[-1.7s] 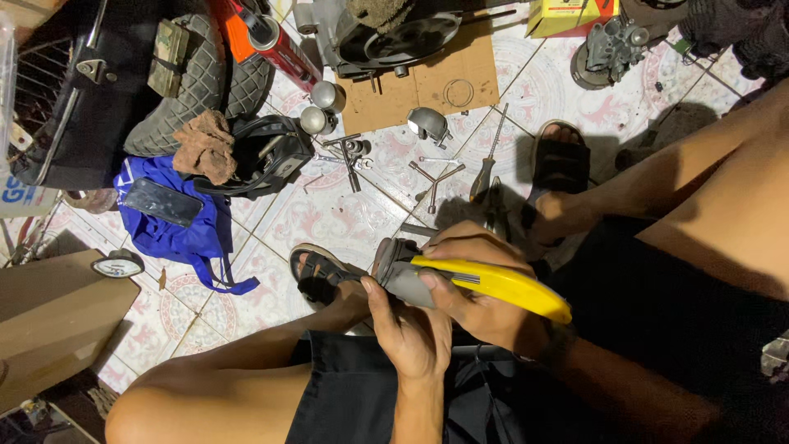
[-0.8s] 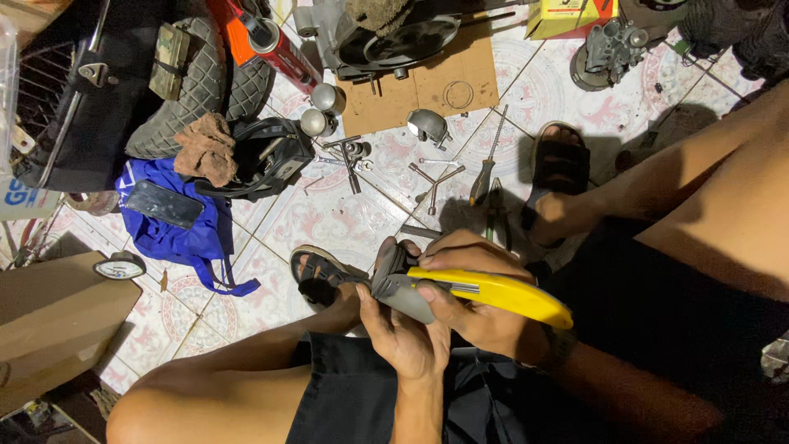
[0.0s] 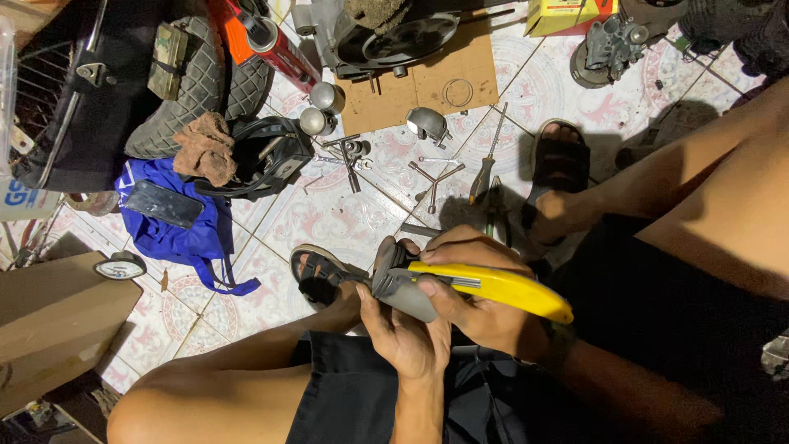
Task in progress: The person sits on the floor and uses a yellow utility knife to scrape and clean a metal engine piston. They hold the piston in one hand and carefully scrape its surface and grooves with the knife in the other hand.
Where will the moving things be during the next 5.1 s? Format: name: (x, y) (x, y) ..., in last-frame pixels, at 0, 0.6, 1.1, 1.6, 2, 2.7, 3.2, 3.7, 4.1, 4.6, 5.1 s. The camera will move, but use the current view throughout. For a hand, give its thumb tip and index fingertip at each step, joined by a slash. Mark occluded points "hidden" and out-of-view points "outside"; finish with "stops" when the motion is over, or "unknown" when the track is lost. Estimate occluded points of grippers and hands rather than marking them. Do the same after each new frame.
gray metal engine piston: (399, 285) (395, 292) (393, 291) (393, 292) (395, 292) (391, 294) (394, 295) (396, 295) (394, 296) (393, 296) (398, 301)
yellow utility knife: (492, 285) (484, 295) (485, 298) (485, 300) (489, 293) (483, 306) (486, 301) (488, 302) (485, 305) (483, 305) (490, 301)
right hand: (425, 288)/(427, 264) (420, 297)/(420, 274) (419, 305)/(418, 279) (420, 308)/(419, 280) (424, 294)/(424, 273) (418, 316)/(414, 285) (421, 306)/(420, 280) (423, 303)/(425, 277) (422, 309)/(421, 281) (418, 311)/(419, 281) (425, 301)/(427, 278)

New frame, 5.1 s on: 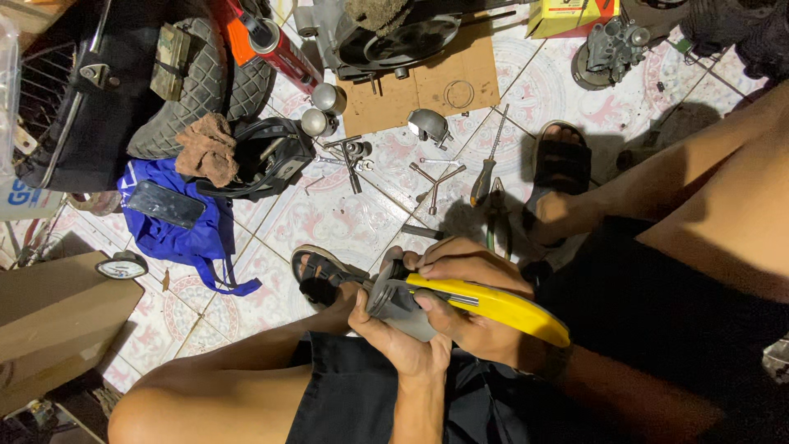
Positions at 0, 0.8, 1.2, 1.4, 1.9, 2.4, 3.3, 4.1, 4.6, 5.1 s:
gray metal engine piston: (398, 302) (399, 303) (401, 302) (400, 303) (406, 285) (405, 281) (377, 280) (381, 266) (382, 257) (381, 252)
yellow utility knife: (489, 303) (491, 294) (495, 297) (494, 298) (515, 277) (511, 315) (480, 336) (487, 328) (494, 319) (499, 305)
left hand: (361, 300)/(396, 260) (360, 299)/(395, 261) (362, 298)/(398, 262) (363, 299)/(398, 263) (359, 278)/(399, 249) (361, 264)/(412, 243) (337, 270)/(384, 239) (338, 261)/(383, 224) (339, 255)/(382, 218) (338, 252)/(382, 215)
right hand: (425, 304)/(427, 280) (426, 299)/(425, 275) (428, 300)/(427, 276) (429, 300)/(428, 276) (450, 270)/(448, 249) (450, 291)/(462, 273) (404, 318)/(411, 289) (406, 311)/(419, 281) (408, 304)/(423, 269) (414, 299)/(420, 257)

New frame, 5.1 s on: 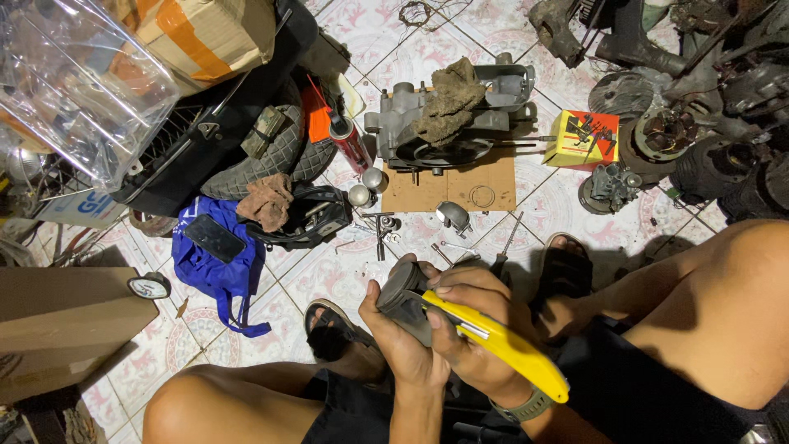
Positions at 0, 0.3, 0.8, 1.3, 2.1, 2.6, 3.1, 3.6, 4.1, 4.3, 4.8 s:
yellow utility knife: (497, 339) (496, 336) (496, 338) (497, 339) (493, 338) (497, 338) (501, 337) (502, 336) (508, 332) stops
right hand: (436, 324)/(444, 296) (435, 320)/(445, 293) (435, 322)/(440, 296) (436, 322)/(447, 297) (433, 324)/(441, 298) (435, 324)/(444, 299) (439, 324)/(444, 298) (441, 323)/(444, 299) (448, 318)/(451, 295) stops

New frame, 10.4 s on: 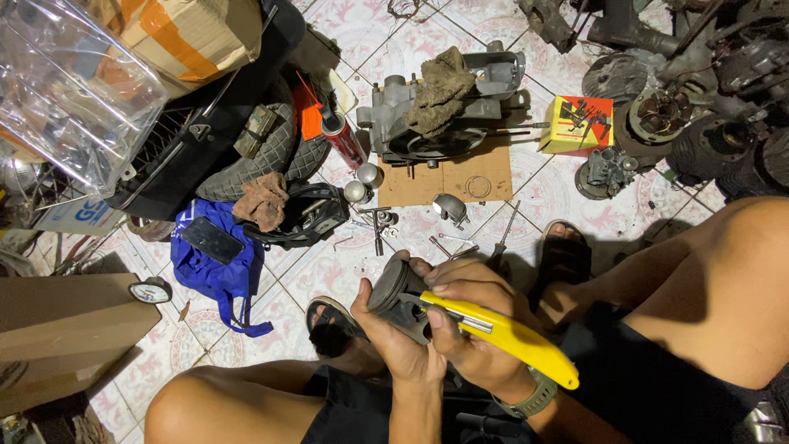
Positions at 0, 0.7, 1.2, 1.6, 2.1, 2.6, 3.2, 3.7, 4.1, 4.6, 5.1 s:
yellow utility knife: (499, 332) (504, 325) (502, 329) (496, 339) (494, 339) (493, 342) (500, 340) (497, 342) (490, 348) (505, 334) (504, 339)
right hand: (437, 320)/(443, 293) (446, 311)/(450, 291) (440, 317)/(448, 291) (435, 327)/(440, 302) (430, 325)/(434, 303) (429, 327)/(430, 304) (438, 322)/(445, 296) (434, 325)/(442, 301) (424, 333)/(431, 310) (442, 317)/(452, 292) (442, 321)/(449, 297)

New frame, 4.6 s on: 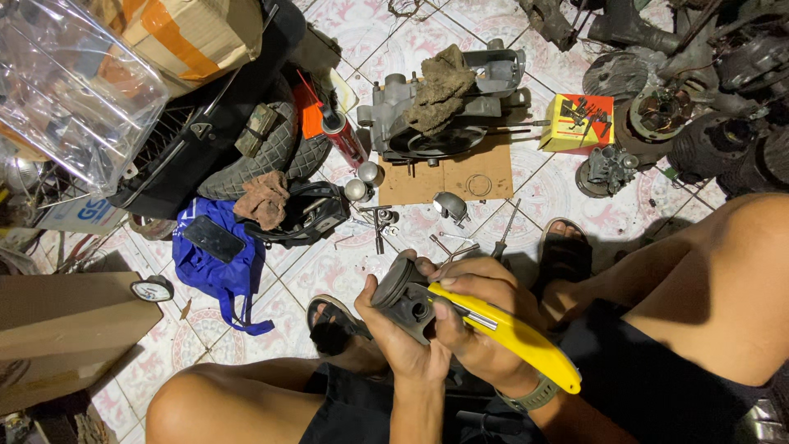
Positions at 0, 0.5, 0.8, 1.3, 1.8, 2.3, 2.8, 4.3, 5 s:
gray metal engine piston: (406, 298) (406, 300) (404, 300) (404, 299) (405, 300) (406, 300) (412, 289) (409, 281) (388, 272)
yellow utility knife: (504, 329) (504, 334) (502, 337) (503, 338) (503, 335) (505, 336) (521, 310) (512, 318) (509, 222)
left hand: (369, 286)/(412, 267) (369, 288)/(413, 265) (370, 287)/(414, 269) (370, 289)/(412, 267) (370, 288)/(412, 268) (372, 287)/(414, 267) (368, 278)/(405, 258) (379, 282)/(398, 250) (359, 252)/(403, 234)
right hand: (442, 312)/(452, 287) (442, 315)/(450, 292) (438, 321)/(446, 298) (438, 321)/(446, 297) (439, 322)/(450, 296) (438, 317)/(449, 294) (462, 293)/(474, 274) (452, 296)/(465, 274) (440, 243)/(434, 222)

